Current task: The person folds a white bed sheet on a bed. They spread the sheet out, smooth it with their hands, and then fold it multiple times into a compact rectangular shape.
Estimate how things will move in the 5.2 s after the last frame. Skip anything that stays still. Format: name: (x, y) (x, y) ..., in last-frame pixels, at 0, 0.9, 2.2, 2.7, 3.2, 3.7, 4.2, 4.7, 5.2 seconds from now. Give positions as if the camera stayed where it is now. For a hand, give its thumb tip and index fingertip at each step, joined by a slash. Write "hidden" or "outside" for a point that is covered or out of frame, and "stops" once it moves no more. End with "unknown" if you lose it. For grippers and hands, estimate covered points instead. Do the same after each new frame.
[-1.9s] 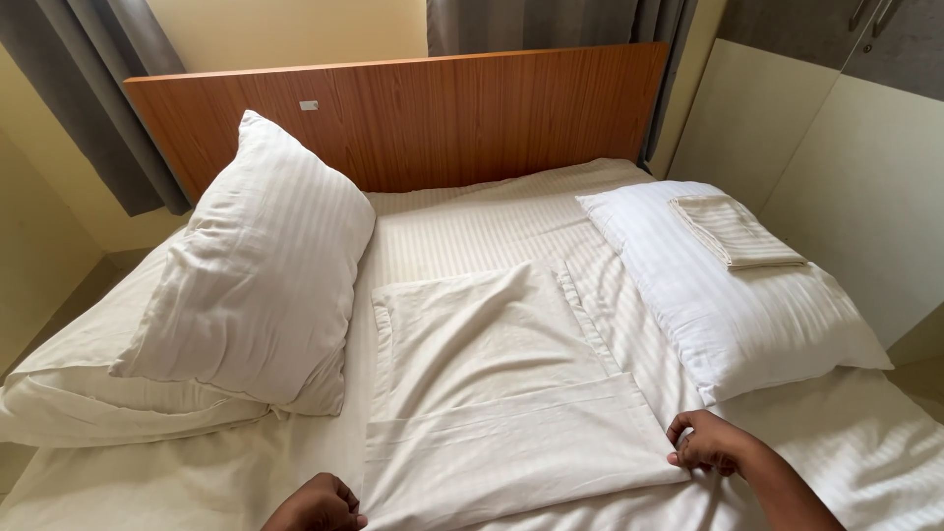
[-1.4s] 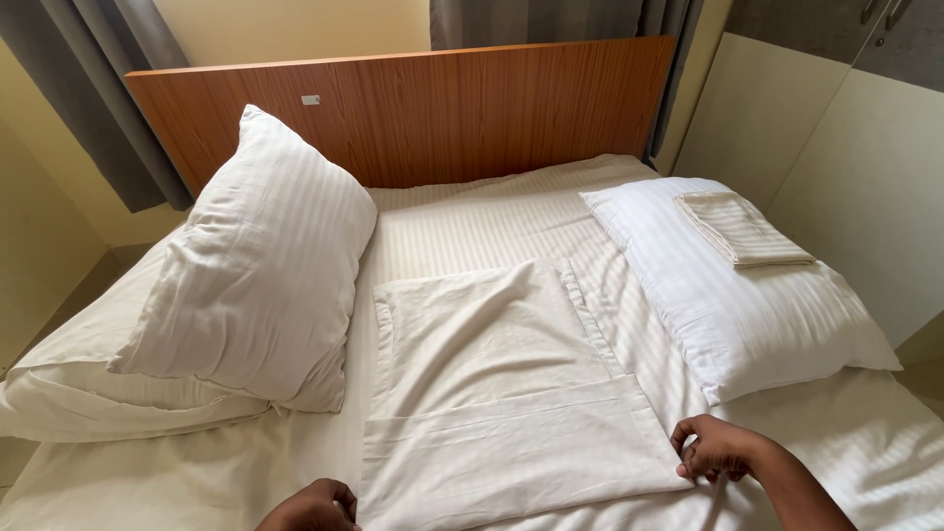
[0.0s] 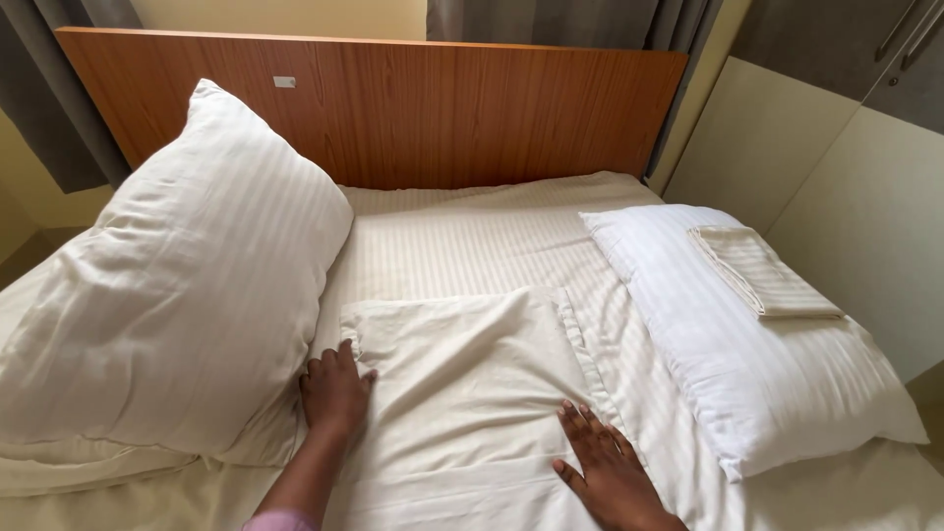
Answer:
left hand: (372, 374)/(347, 345) (438, 385)/(436, 372) (446, 375)/(435, 333) (456, 419)/(460, 377) (358, 418)/(340, 373) (311, 495)/(310, 478) (315, 492)/(323, 471) (315, 484)/(313, 481) (307, 445)/(305, 448)
right hand: (555, 462)/(564, 409) (555, 430)/(549, 402) (488, 380)/(496, 337) (473, 427)/(471, 384) (599, 404)/(600, 368) (655, 458)/(642, 436) (631, 454)/(630, 442) (647, 447)/(653, 442) (636, 412)/(637, 410)

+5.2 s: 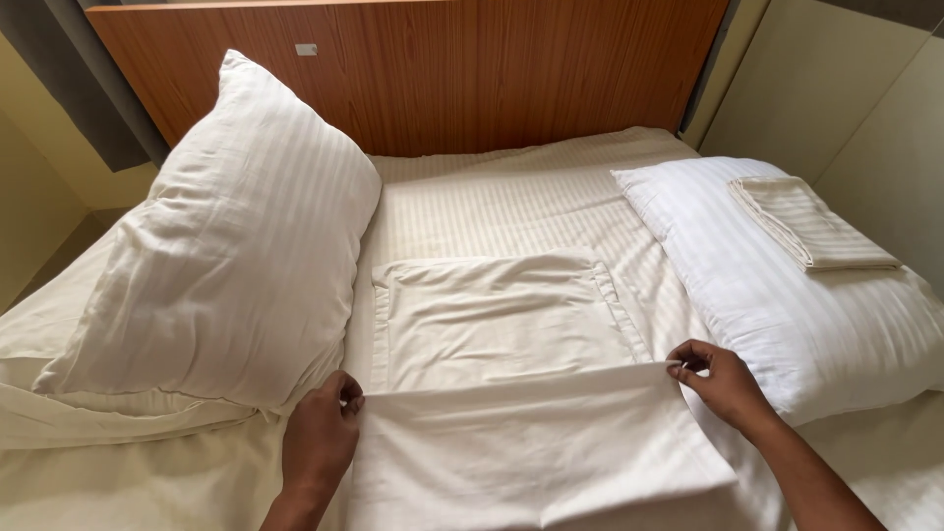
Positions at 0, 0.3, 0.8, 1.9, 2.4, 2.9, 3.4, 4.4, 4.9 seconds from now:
white flat pillowcase-sized sheet: (513, 389) (511, 383) (513, 375) (515, 370) (510, 368) (518, 369) (513, 372) (517, 411) (520, 402)
left hand: (358, 398)/(356, 401) (357, 385)/(356, 386) (359, 378)/(363, 378) (363, 459)/(339, 439) (354, 494)/(327, 484) (375, 494)/(367, 482) (369, 502)/(356, 491) outside unknown
right hand: (670, 369)/(671, 367) (670, 352)/(672, 348) (659, 338)/(661, 337) (690, 428)/(695, 430) (687, 437)/(693, 438) (687, 445)/(685, 441) (693, 451)/(700, 442) (727, 514)/(736, 501) (731, 512)/(739, 502)

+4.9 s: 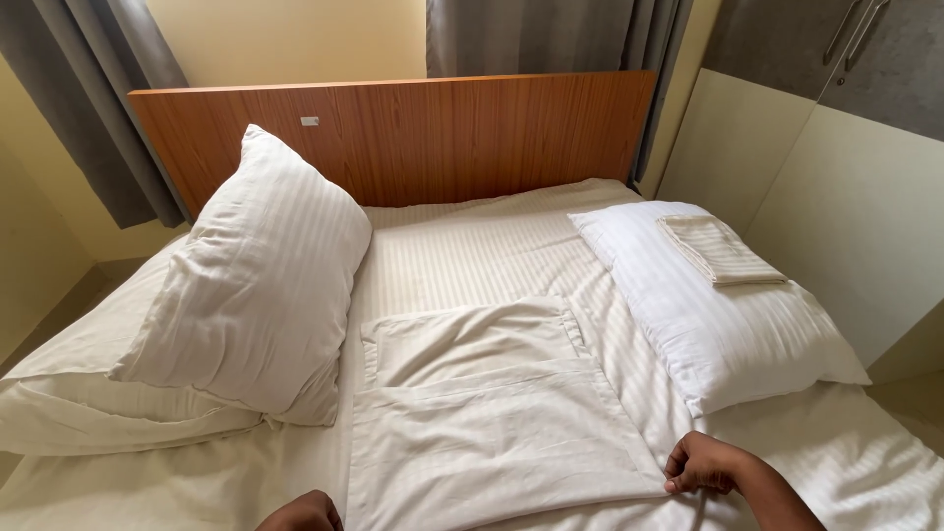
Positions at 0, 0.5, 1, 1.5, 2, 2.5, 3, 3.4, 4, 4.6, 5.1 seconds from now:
right hand: (665, 490)/(672, 483) (679, 483)/(684, 478) (494, 482)/(494, 438) (559, 452)/(580, 408) (490, 467)/(500, 413) (530, 436)/(541, 391) (580, 382)/(577, 362) (584, 377)/(588, 347) (585, 389)/(582, 376) stops

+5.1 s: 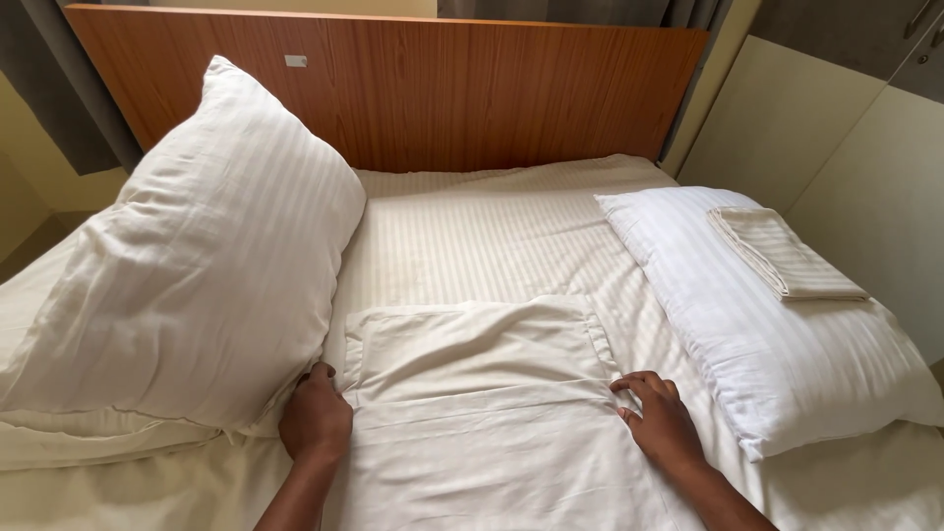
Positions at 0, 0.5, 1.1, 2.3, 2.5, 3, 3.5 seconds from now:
left hand: (335, 390)/(332, 377) (385, 471)/(362, 440) (365, 458)/(354, 411) (337, 420)/(345, 414) (335, 396)/(342, 388) (349, 387)/(343, 352) (373, 427)/(341, 365)
right hand: (619, 414)/(614, 392) (625, 420)/(614, 391) (625, 424)/(608, 385) (646, 392)/(634, 385) (648, 375)/(639, 367) (610, 382)/(611, 334) (598, 390)/(606, 341)

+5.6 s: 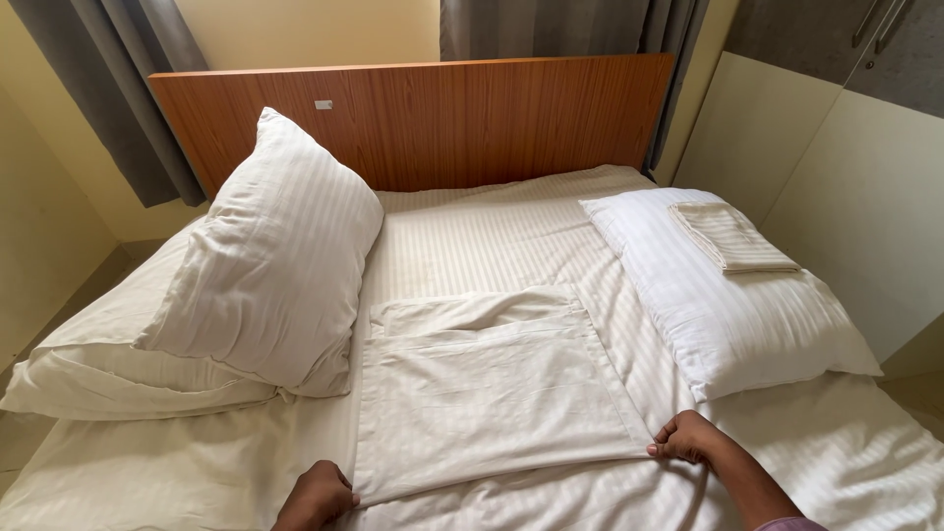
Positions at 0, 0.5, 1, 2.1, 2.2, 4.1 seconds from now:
right hand: (646, 452)/(658, 452) (656, 473)/(669, 465) (642, 422)/(655, 411) (599, 423)/(632, 385) (582, 406)/(613, 364) (664, 471)/(662, 442)

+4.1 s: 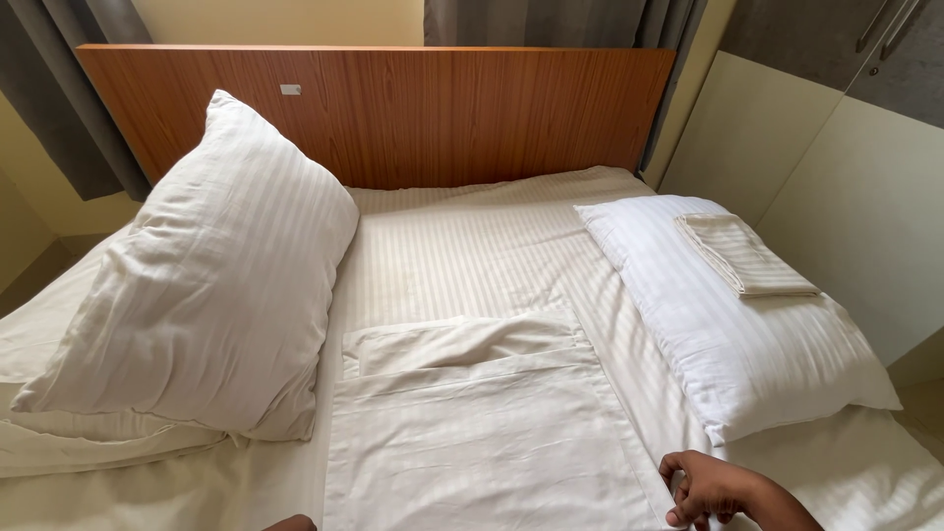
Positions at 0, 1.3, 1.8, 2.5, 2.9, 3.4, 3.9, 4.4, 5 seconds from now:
white flat pillowcase-sized sheet: (478, 437) (488, 442) (479, 431) (475, 431) (474, 426) (477, 427) (468, 404) (470, 409) (473, 413)
right hand: (672, 521)/(666, 483) (660, 455)/(676, 454) (574, 382)/(571, 352) (603, 346)/(604, 344) (605, 335)/(602, 329) (583, 363)/(583, 336) (554, 351)/(568, 307) (608, 385)/(607, 370) (633, 449)/(632, 426)

